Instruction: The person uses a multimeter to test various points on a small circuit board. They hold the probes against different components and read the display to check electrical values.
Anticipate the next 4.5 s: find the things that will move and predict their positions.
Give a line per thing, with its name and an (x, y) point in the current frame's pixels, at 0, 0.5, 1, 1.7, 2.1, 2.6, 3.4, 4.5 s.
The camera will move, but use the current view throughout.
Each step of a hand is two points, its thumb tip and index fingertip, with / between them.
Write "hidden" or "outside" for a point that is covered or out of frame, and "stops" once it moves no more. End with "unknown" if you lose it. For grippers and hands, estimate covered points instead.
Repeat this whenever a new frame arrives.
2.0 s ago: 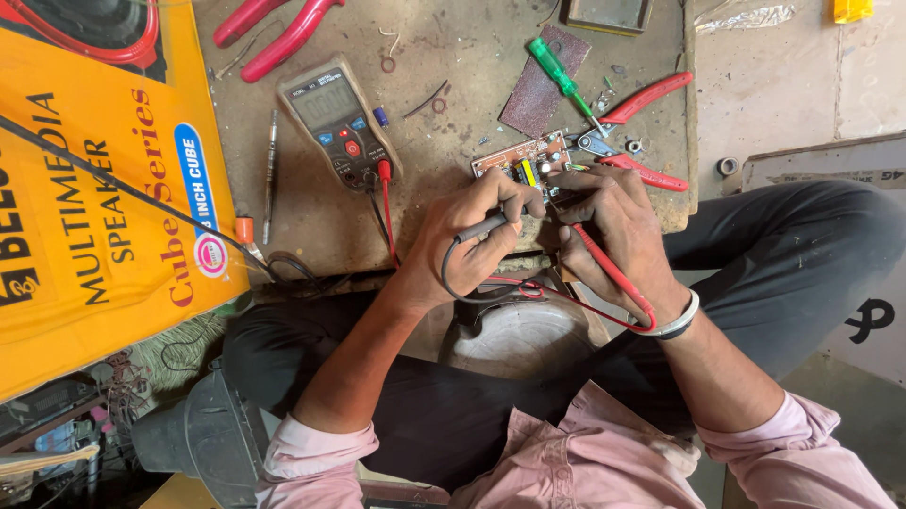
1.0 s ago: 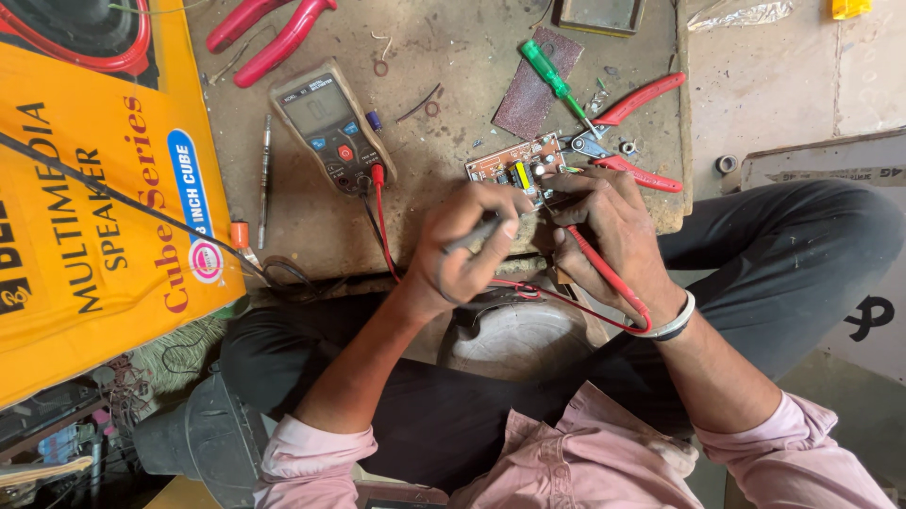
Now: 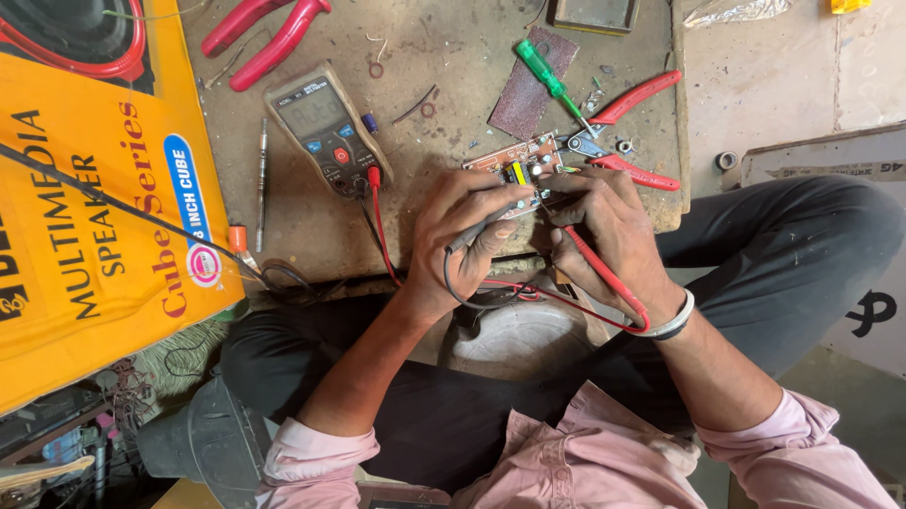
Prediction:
black multimeter probe: (474, 230) (469, 225) (407, 208) (426, 203) (428, 205) (424, 202) (437, 195) (441, 196)
left hand: (518, 222)/(524, 189) (513, 212)/(513, 201) (403, 200)/(436, 191) (445, 186)/(451, 189) (453, 187)/(456, 193) (447, 183)/(453, 191) (479, 178)/(473, 168) (480, 179)/(479, 170)

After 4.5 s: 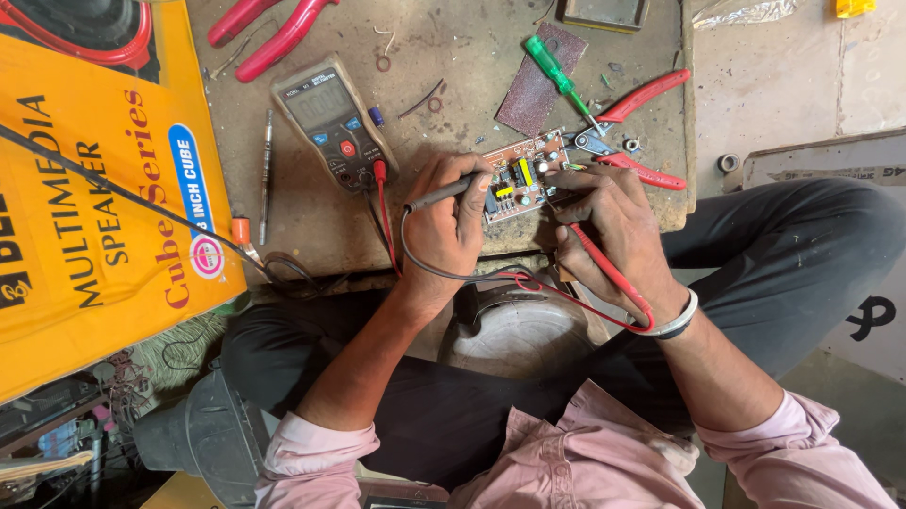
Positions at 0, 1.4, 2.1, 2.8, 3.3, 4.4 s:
black multimeter probe: (446, 191) (468, 150) (500, 119) (518, 127) stops
left hand: (486, 175)/(484, 166) (508, 144)/(502, 129) (535, 134)/(527, 115) (547, 143)/(539, 123) (552, 142)/(539, 134) (550, 140)/(539, 136)

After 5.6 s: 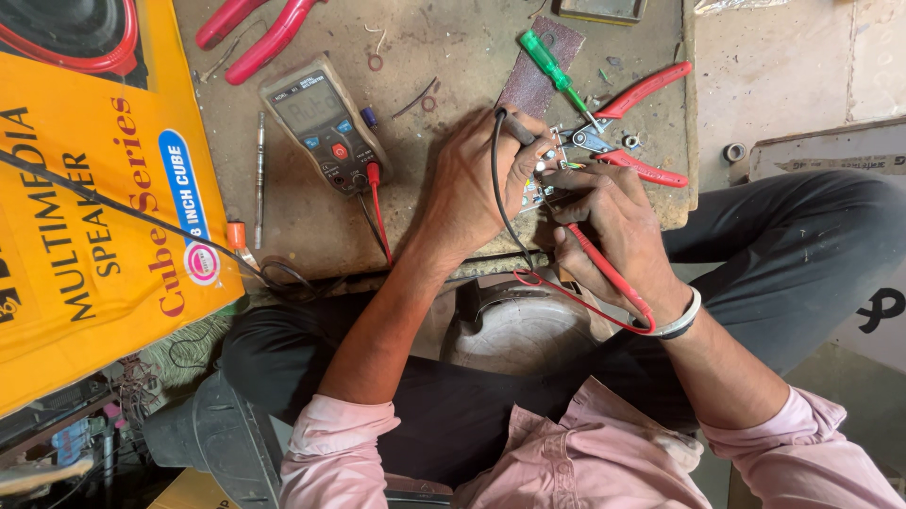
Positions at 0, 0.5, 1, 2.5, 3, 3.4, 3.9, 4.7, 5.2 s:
black multimeter probe: (520, 130) (512, 119) (517, 123) (500, 118) (499, 117) (502, 116) (506, 119) (498, 117) (520, 140)
left hand: (548, 143)/(535, 139) (545, 138)/(535, 134) (548, 144)/(536, 134) (532, 126)/(523, 122) (532, 126)/(523, 122) (531, 127)/(523, 122) (532, 128)/(527, 123) (534, 125)/(528, 124) (551, 145)/(549, 138)

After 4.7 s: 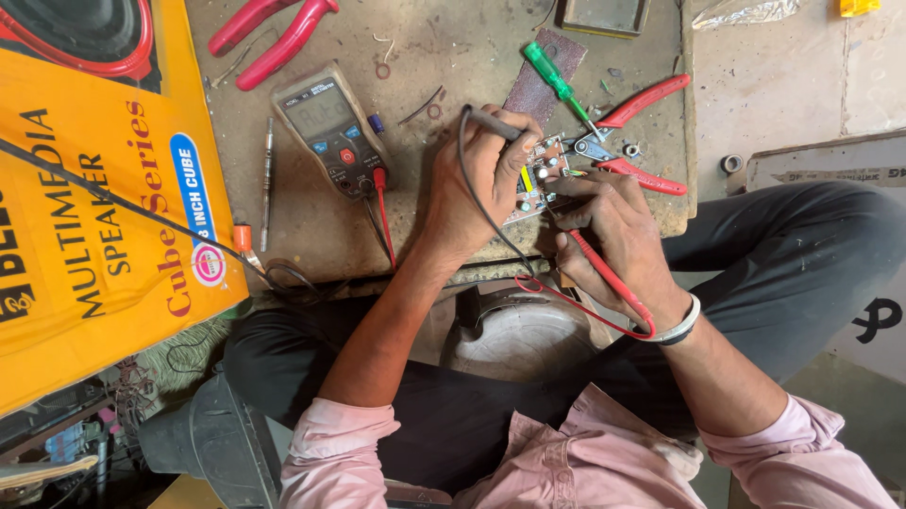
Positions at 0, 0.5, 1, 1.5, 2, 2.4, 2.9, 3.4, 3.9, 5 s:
black multimeter probe: (498, 126) (520, 148) (504, 133) (500, 143) (500, 142) (473, 127) stops
left hand: (533, 134)/(527, 132) (550, 153)/(548, 146) (544, 150)/(532, 124) (540, 155)/(521, 140) (542, 152)/(523, 138) (518, 133)/(510, 124) (518, 142)/(510, 130) (519, 142)/(513, 133) (518, 145)/(515, 133) (511, 148)/(506, 136)

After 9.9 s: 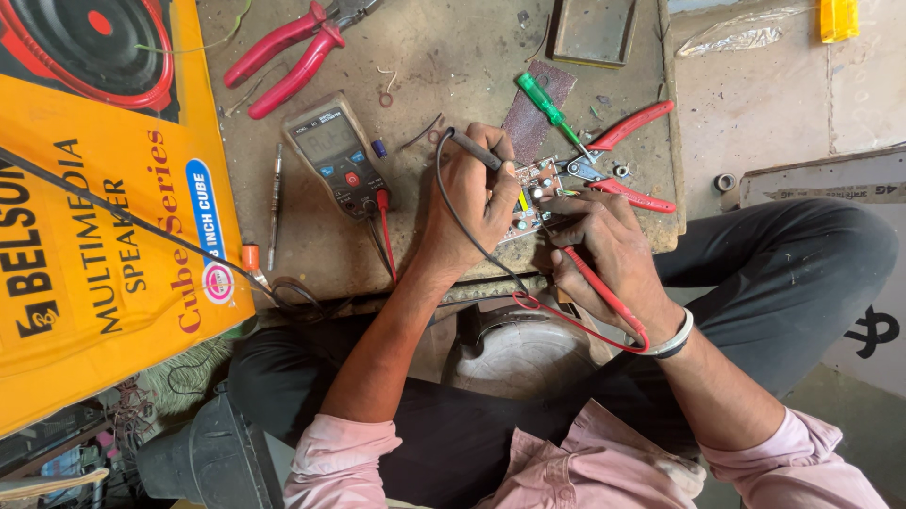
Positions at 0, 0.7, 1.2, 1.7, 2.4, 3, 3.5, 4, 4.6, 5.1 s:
black multimeter probe: (480, 153) (478, 153) (478, 152) (477, 153) (443, 152) (458, 148) (463, 149) stops
left hand: (509, 168)/(506, 157) (507, 170)/(504, 155) (507, 170)/(504, 158) (507, 170)/(504, 159) (478, 165)/(477, 161) (489, 168)/(484, 161) (490, 170)/(487, 159) (491, 171)/(486, 159) (492, 164)/(489, 157) (500, 163)/(495, 156)

